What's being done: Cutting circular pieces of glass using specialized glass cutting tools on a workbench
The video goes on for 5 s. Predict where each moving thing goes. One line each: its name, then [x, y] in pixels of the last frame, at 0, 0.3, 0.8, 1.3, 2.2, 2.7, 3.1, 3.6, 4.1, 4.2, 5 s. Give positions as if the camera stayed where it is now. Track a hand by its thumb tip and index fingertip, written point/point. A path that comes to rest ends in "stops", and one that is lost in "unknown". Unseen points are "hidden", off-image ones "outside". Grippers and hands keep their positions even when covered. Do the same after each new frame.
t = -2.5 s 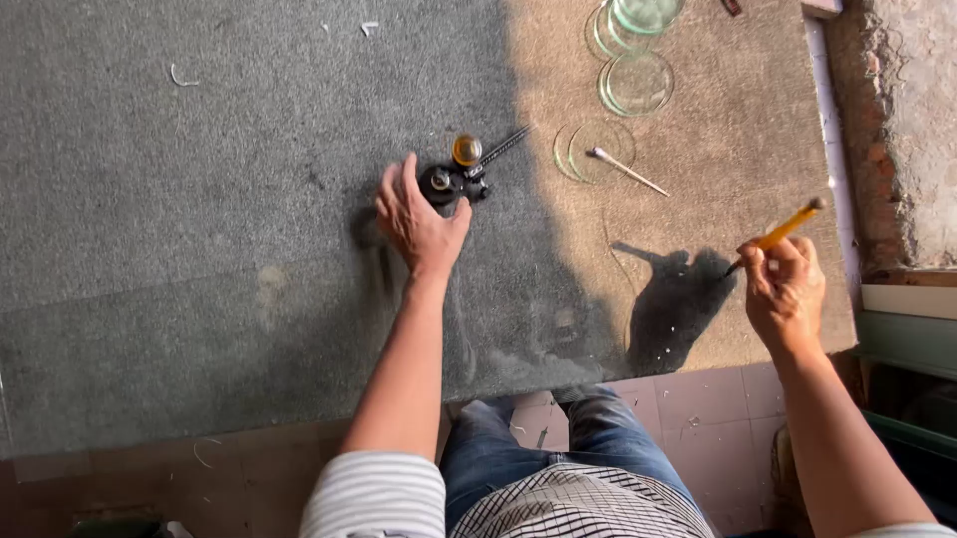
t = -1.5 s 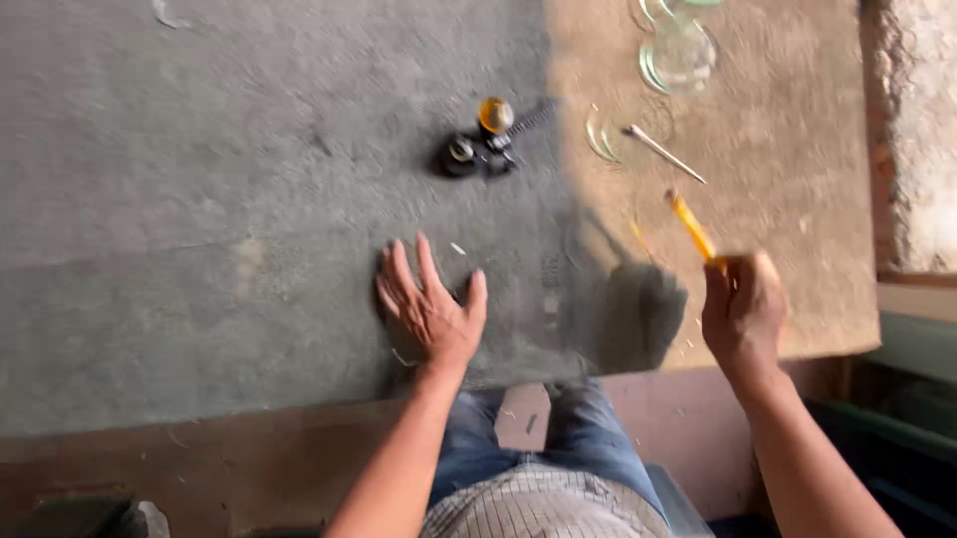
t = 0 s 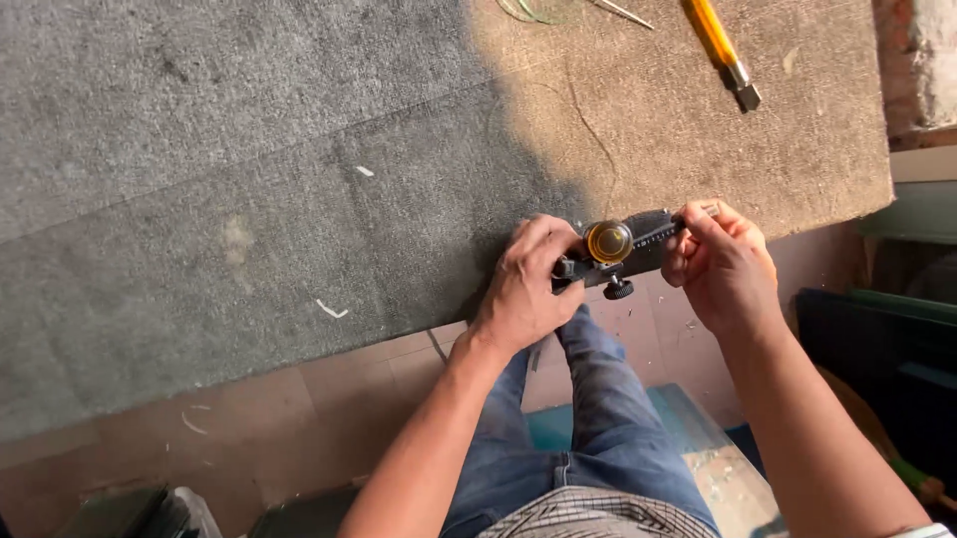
black circle glass cutter with amber knob: [606, 257] [604, 257] [609, 251] [611, 239] [613, 241] [606, 249] [618, 238] [616, 241] [597, 245] [568, 253] [573, 254]
left hand: [573, 277]/[580, 248] [574, 289]/[575, 228] [603, 274]/[545, 236] [593, 268]/[553, 220] [588, 264]/[567, 215] [590, 272]/[566, 220] [595, 257]/[566, 219] [596, 257]/[573, 213] [592, 271]/[565, 221] [584, 277]/[567, 222] [564, 268]/[557, 227]
right hand: [686, 207]/[690, 224] [690, 215]/[687, 225] [697, 204]/[694, 220] [692, 206]/[690, 218] [696, 202]/[689, 214] [685, 226]/[695, 218] [710, 210]/[708, 220] [694, 221]/[699, 220] [617, 264]/[624, 237] [583, 261]/[582, 247] [554, 236]/[579, 238]

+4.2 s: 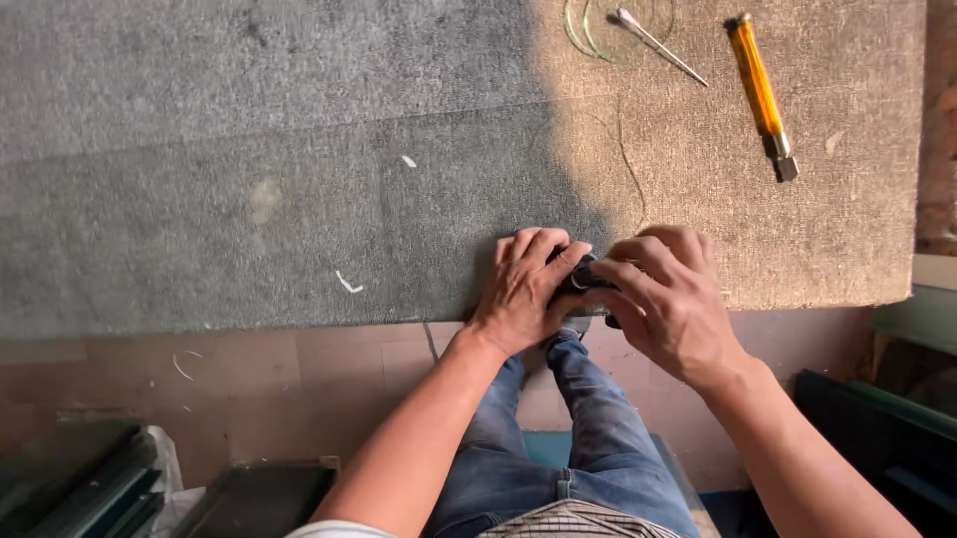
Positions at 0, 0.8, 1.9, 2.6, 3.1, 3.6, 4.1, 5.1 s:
black circle glass cutter with amber knob: [583, 275] [589, 277] [610, 285] [610, 285] [610, 285] [610, 285] [612, 294] [608, 281]
cotton swab: [661, 48] [661, 48] [647, 44] [592, 225] [554, 349] [555, 376] [619, 428] [662, 228]
left hand: [593, 302]/[588, 247] [575, 290]/[577, 250] [392, 210]/[322, 191] [385, 213]/[318, 189] [388, 216]/[324, 189] [449, 259]/[387, 198] [581, 298]/[583, 279] [404, 208]/[345, 179]
right hand: [597, 285]/[598, 271] [573, 257]/[596, 264] [685, 77]/[692, 68] [590, 415]/[588, 415] [557, 390]/[551, 395] [562, 421]/[559, 427] [607, 468]/[604, 470] [715, 237]/[710, 239]

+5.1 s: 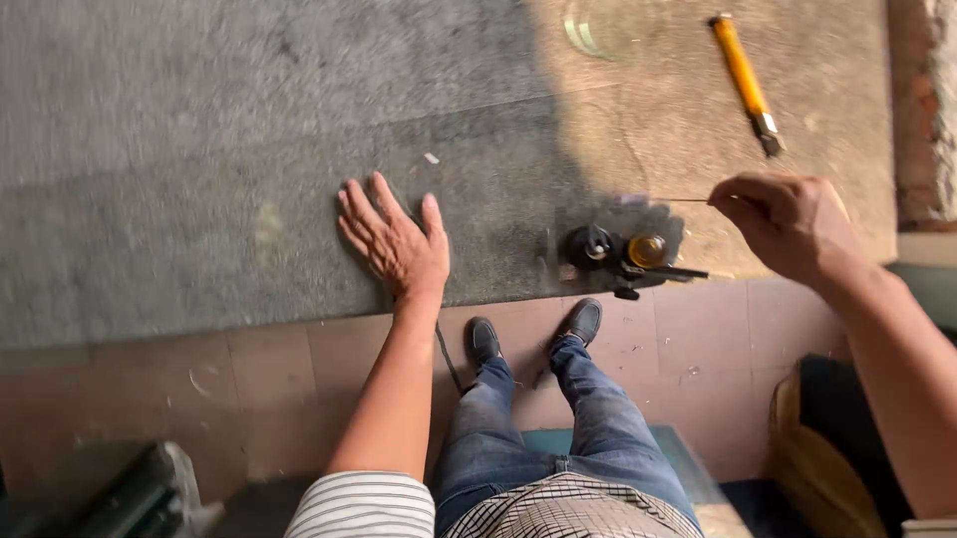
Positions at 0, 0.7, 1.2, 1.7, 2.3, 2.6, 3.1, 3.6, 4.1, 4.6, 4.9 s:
cotton swab: [670, 200] [569, 216] [661, 208] [674, 47] [650, 60] stops
left hand: [435, 197]/[382, 173] [432, 183]/[379, 161] [430, 187]/[377, 163] [429, 190]/[376, 165] [432, 189]/[378, 168] [441, 187]/[393, 160] [449, 185]/[403, 158] [436, 189]/[386, 164] [434, 185]/[384, 159] stops
right hand: [717, 205]/[713, 208] [579, 168]/[596, 187] [710, 200]/[707, 198] [694, 101]/[689, 99] [707, 260]/[708, 247] [705, 253]/[707, 257] [694, 265]/[707, 262] [709, 269]/[685, 235] [689, 265]/[688, 216] [693, 261]/[697, 251] [685, 261]/[697, 263]

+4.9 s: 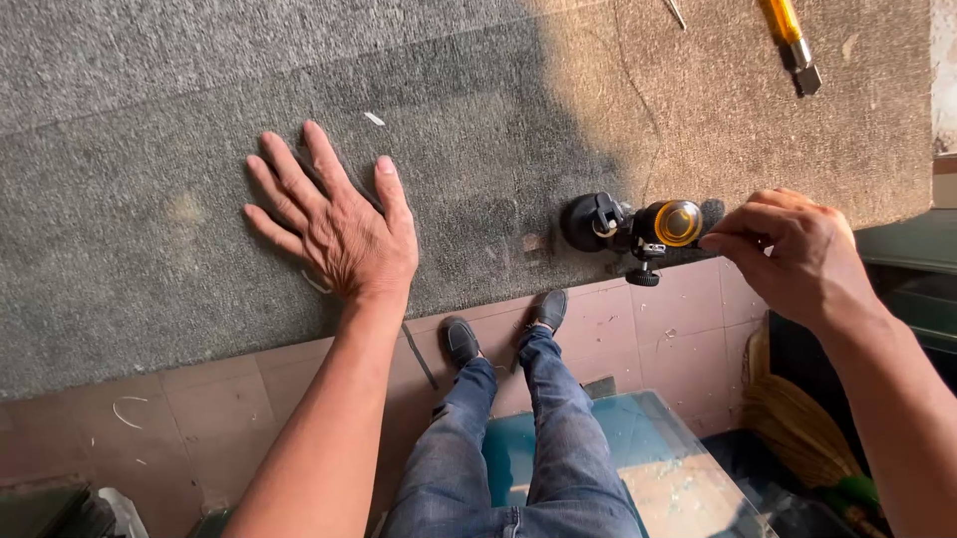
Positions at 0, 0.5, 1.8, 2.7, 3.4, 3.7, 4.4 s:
black circle glass cutter with amber knob: [646, 227] [602, 257] [589, 207] [646, 226] [614, 242] [626, 250] [580, 41]
yellow-handled pen glass cutter: [783, 22] [783, 22] [783, 22] [783, 22] [783, 22] [783, 22] outside
left hand: [382, 162]/[307, 126] [380, 158]/[308, 125] [382, 155]/[276, 127] [388, 155]/[283, 119] [581, 276]/[573, 185] [627, 243]/[604, 203] [605, 68]/[570, 48]
right hand: [707, 241]/[719, 241] [593, 328]/[606, 359] [533, 200]/[545, 96] [684, 240]/[757, 239] [597, 211]/[593, 191] [607, 237]/[612, 210] [795, 18]/[816, 10]

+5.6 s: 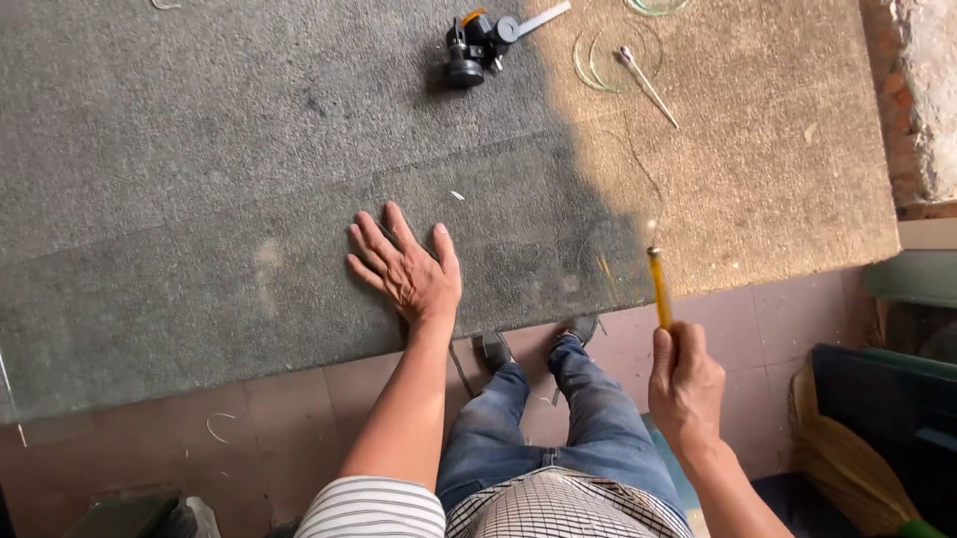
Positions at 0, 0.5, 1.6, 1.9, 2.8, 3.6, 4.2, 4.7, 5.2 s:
yellow-handled pen glass cutter: [662, 303] [701, 268] [619, 144] [603, 144] [589, 145] [609, 184] [619, 234] [612, 286] [650, 388]
right hand: [662, 333]/[669, 338] [688, 289]/[685, 301] [585, 131]/[582, 125] [568, 136]/[577, 138] [564, 132]/[573, 144] [578, 177]/[588, 186] [590, 219]/[602, 229] [589, 266]/[606, 282] [637, 376]/[636, 388]

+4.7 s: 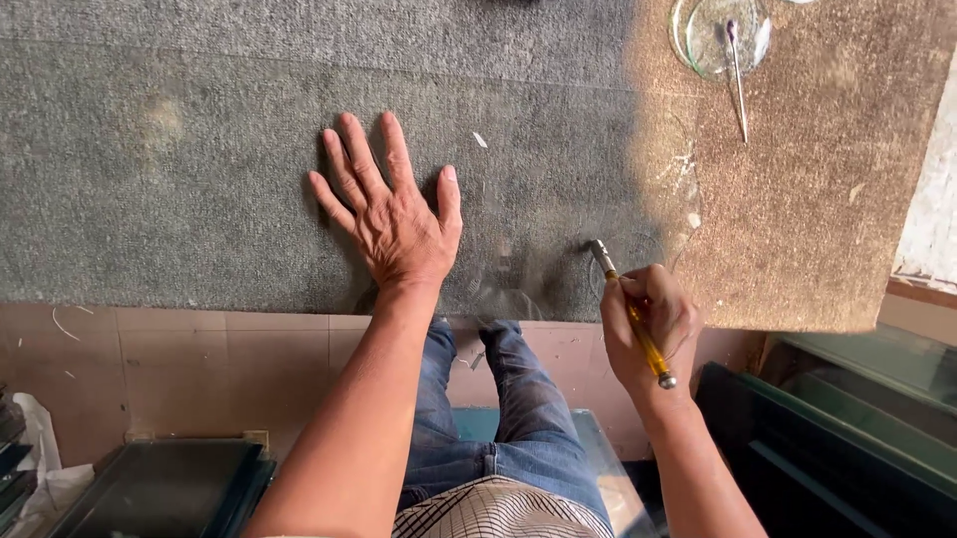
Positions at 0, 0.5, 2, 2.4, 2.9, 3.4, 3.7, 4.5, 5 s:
yellow-handled pen glass cutter: [632, 314] [631, 427] [619, 354] [664, 382] [663, 408] [904, 323] [883, 291] [721, 276] [718, 272]
long clear glass sheet: [329, 194] [329, 194] [307, 213] [260, 216] [187, 224] stops
small wavy-edged glass piece with scored circle: hidden hidden hidden [653, 262] [659, 265] [672, 251] [670, 254] [659, 265] [658, 263]
left hand: [450, 171]/[387, 117] [449, 174]/[388, 122] [489, 306]/[513, 318] [482, 314]/[507, 343] [625, 368]/[622, 365] [646, 332]/[647, 326] [628, 327]/[634, 326] [621, 317]/[615, 318] [621, 314]/[619, 316]
right hand: [615, 285]/[631, 310] [621, 410]/[618, 425] [595, 330]/[585, 361] [637, 357]/[628, 388] [627, 391]/[631, 417] [884, 307]/[854, 316] [835, 304]/[844, 306] [681, 290]/[696, 288] [673, 284]/[700, 284]

